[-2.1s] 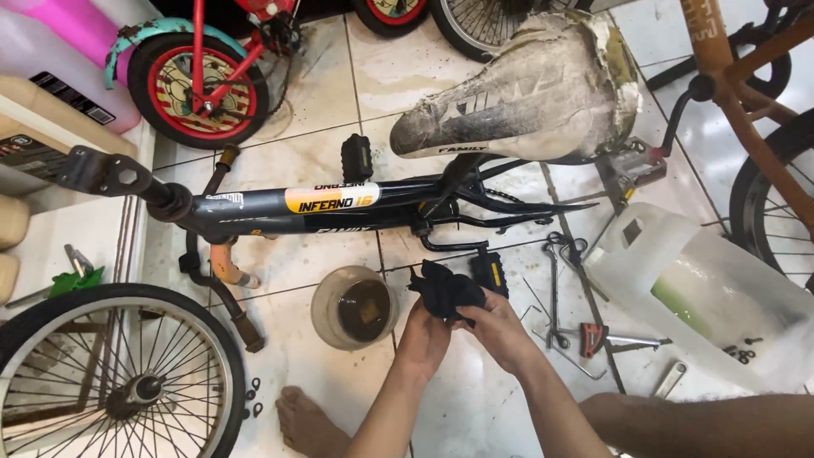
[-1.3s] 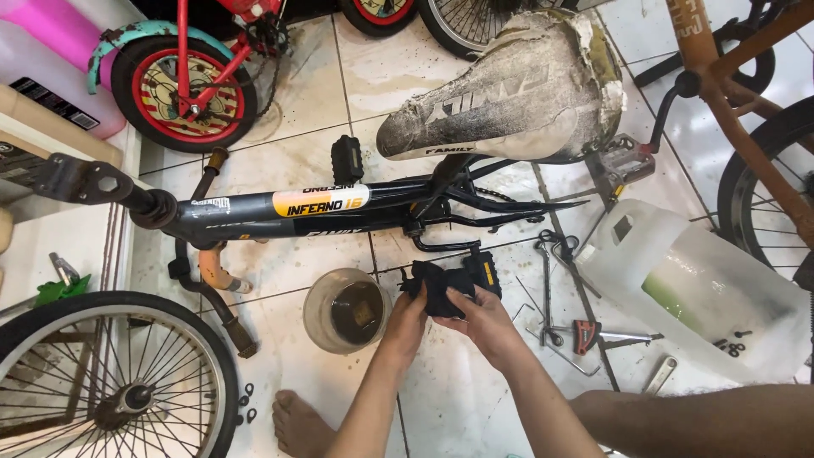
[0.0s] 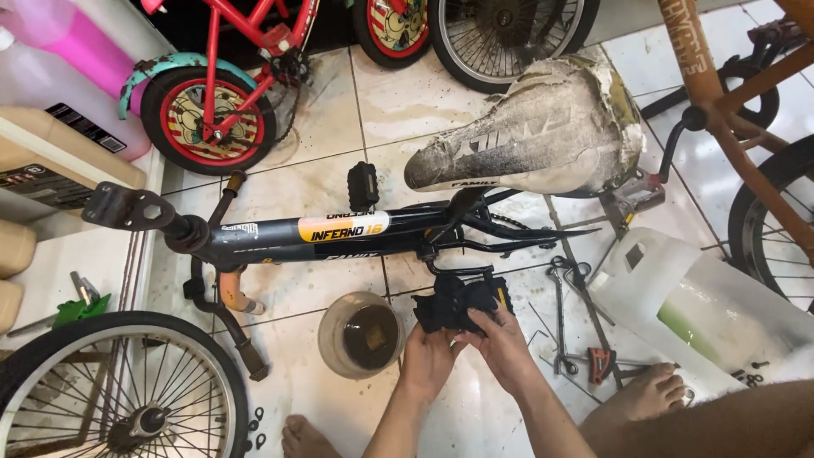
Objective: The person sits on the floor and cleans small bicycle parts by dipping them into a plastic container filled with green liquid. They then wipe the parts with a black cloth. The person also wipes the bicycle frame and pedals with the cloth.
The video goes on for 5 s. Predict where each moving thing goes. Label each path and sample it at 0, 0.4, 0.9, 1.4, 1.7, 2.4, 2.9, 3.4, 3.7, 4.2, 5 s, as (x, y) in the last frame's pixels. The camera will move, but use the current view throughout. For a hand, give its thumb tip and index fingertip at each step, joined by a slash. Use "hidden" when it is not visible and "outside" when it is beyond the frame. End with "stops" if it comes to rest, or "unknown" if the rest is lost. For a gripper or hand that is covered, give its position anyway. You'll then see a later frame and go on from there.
black cloth: (452, 304) (451, 306) (452, 306) (453, 319) (453, 327) (452, 331) (441, 339) (439, 334) (438, 331) (443, 321) (447, 329)
left hand: (432, 317)/(450, 310) (424, 315)/(442, 308) (428, 314)/(447, 305) (426, 320)/(446, 319) (433, 328)/(447, 329) (441, 340)/(450, 338) (427, 347)/(431, 331) (426, 347)/(435, 338) (431, 352)/(441, 348) (433, 335)/(443, 333) (439, 335)/(448, 332)
right hand: (474, 314)/(466, 304) (473, 314)/(463, 303) (479, 309)/(471, 313) (484, 319)/(469, 323) (484, 330)/(469, 333) (460, 349)/(456, 339) (445, 355)/(445, 346) (449, 352)/(441, 357) (451, 346)/(437, 353) (452, 336)/(452, 352) (458, 346)/(445, 348)

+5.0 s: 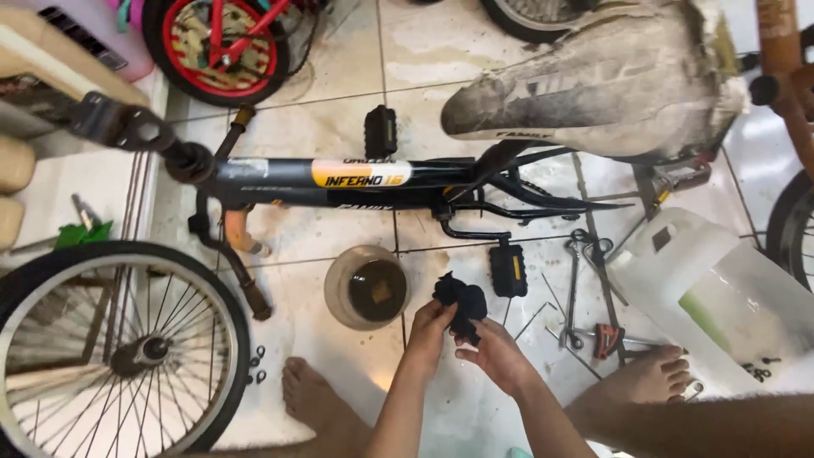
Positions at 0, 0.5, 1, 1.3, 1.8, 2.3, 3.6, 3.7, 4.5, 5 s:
black cloth: (462, 303) (462, 302) (468, 306) (468, 310) (459, 303) (458, 285) (447, 238) (444, 231) (465, 246) (453, 254)
left hand: (453, 308)/(462, 306) (454, 306)/(463, 305) (457, 307)/(468, 316) (461, 312)/(465, 314) (449, 303)/(456, 304) (441, 287)/(455, 291) (422, 240)/(434, 242) (419, 232)/(436, 231) (437, 235)/(458, 230) (409, 246)/(443, 247)
right hand: (472, 321)/(457, 321) (470, 325)/(457, 321) (479, 326)/(465, 329) (480, 331)/(465, 326) (473, 327)/(463, 320) (467, 307)/(458, 306) (452, 265)/(439, 274) (451, 275)/(436, 275) (473, 278)/(464, 277) (484, 277)/(464, 265)

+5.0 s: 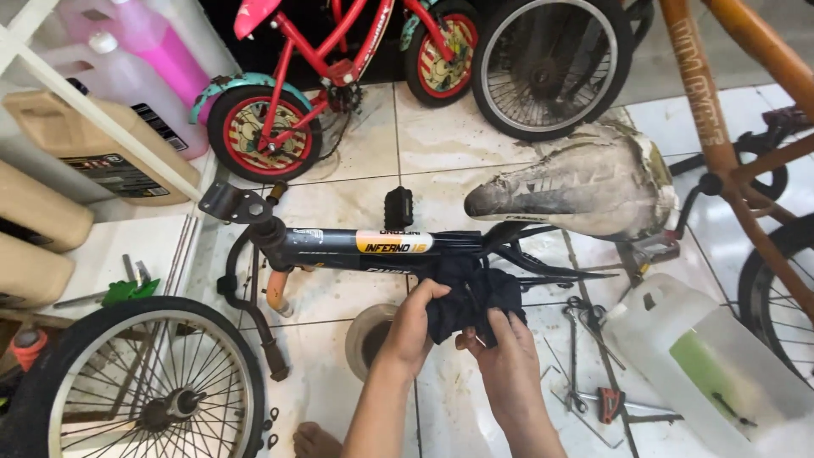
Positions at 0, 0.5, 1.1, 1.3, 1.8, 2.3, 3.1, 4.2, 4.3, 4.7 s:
black cloth: (472, 296) (435, 309) (441, 296) (434, 296) (430, 298) (440, 301) (432, 289) (449, 287) stops
left hand: (439, 289)/(464, 291) (405, 313)/(433, 300) (406, 302)/(426, 281) (407, 300)/(426, 277) (376, 309)/(413, 285) (417, 322)/(429, 314) (426, 300)/(432, 286) (445, 308)/(448, 288) stops
right hand: (495, 314)/(479, 306) (476, 290)/(449, 303) (482, 279)/(464, 301) (460, 310)/(453, 298) (457, 303)/(443, 311) (473, 293)/(455, 304) (456, 299)/(446, 305) (471, 302)/(462, 297) (470, 301)/(457, 303) (472, 302)/(459, 308)

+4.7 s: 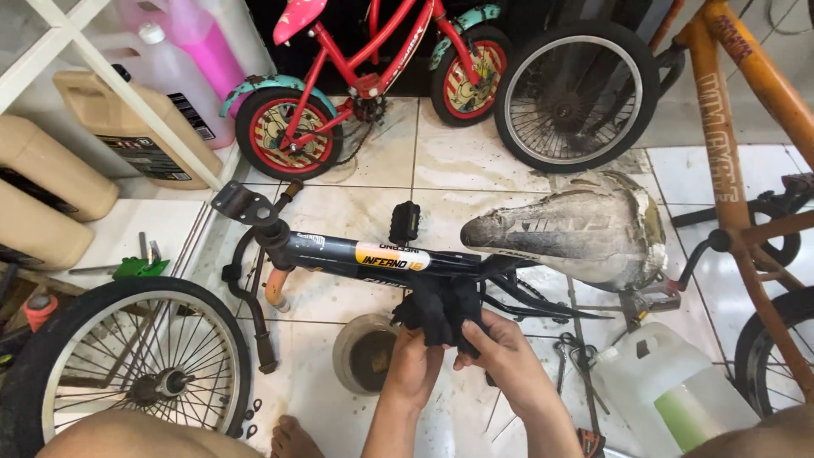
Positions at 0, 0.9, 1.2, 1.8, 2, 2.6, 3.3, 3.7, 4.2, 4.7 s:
left hand: (436, 330)/(443, 308) (433, 327)/(439, 310) (434, 346)/(439, 319) (425, 321)/(440, 310) (419, 319)/(438, 306) (423, 319)/(433, 312) (440, 336)/(443, 316) (425, 320)/(433, 320) (426, 315)/(436, 310) (420, 315)/(424, 318)
right hand: (465, 325)/(452, 329) (481, 313)/(456, 326) (484, 315)/(462, 326) (485, 345)/(468, 323) (479, 315)/(478, 341) (464, 331)/(456, 320) (464, 324)/(457, 320) (451, 340)/(453, 319) (462, 329)/(462, 308) (457, 330)/(461, 310)

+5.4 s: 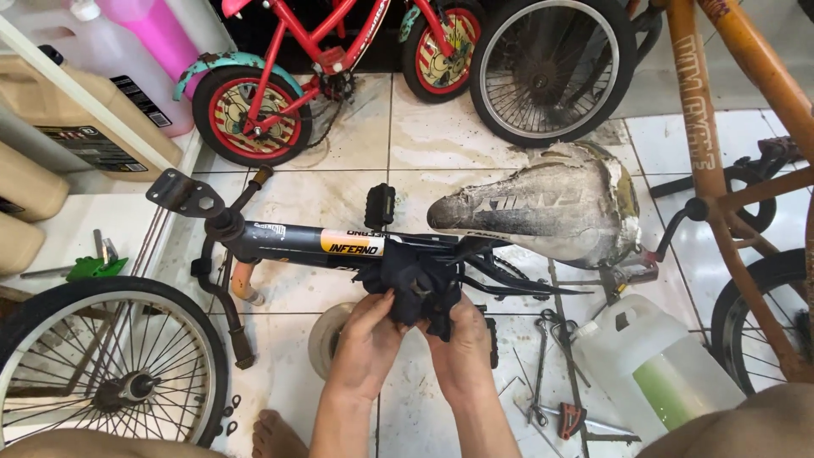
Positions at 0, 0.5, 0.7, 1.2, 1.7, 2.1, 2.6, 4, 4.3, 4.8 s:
black cloth: (413, 284) (412, 291) (410, 294) (414, 288) (424, 292) (425, 293) (421, 293) (426, 294) (426, 297) (418, 306)
left hand: (386, 296)/(399, 299) (370, 294)/(392, 286) (369, 294)/(393, 285) (377, 291)/(400, 278) (384, 296)/(407, 281) (385, 299)/(407, 285) (377, 295)/(406, 287) (451, 328)/(427, 304) (431, 317)/(424, 312) (425, 321)/(424, 313)
right hand: (451, 303)/(427, 287) (458, 305)/(434, 299) (447, 313)/(424, 290) (443, 308)/(430, 287) (463, 302)/(448, 282) (460, 310)/(451, 287) (457, 308)/(446, 289) (456, 303)/(457, 303) (457, 311)/(454, 303) (450, 308)/(446, 311)

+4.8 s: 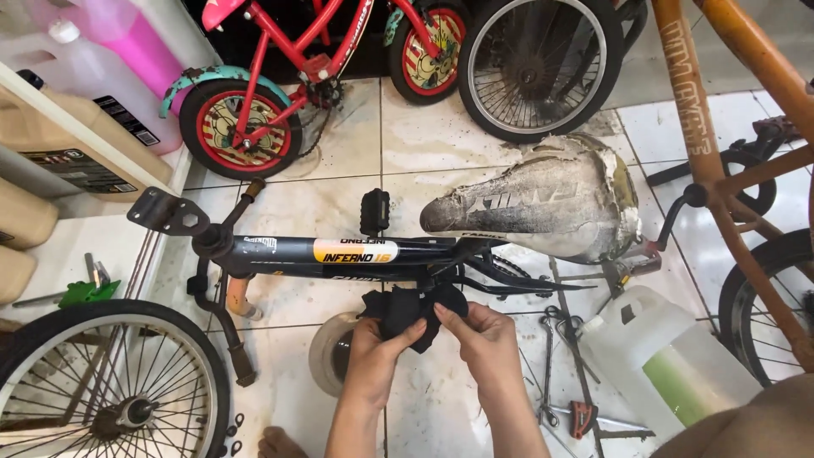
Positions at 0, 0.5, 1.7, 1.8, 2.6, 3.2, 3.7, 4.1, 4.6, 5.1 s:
black cloth: (411, 313) (401, 309) (400, 301) (399, 302) (394, 304) (395, 306) (392, 310) (402, 318) (408, 310) (409, 304)
left hand: (419, 328)/(418, 319) (414, 335)/(401, 317) (396, 319)/(399, 307) (401, 324)/(399, 311) (399, 326)/(388, 312) (417, 335)/(397, 315) (406, 345)/(394, 321) (414, 351)/(404, 328) (414, 342)/(403, 312) (409, 334)/(399, 302)
right hand: (444, 313)/(440, 317) (429, 320)/(425, 327) (434, 312)/(431, 322) (432, 316)/(428, 319) (422, 325)/(427, 326) (423, 331)/(417, 334) (424, 329)/(412, 326) (436, 321)/(418, 311) (442, 318)/(429, 305) (447, 315)/(440, 300)

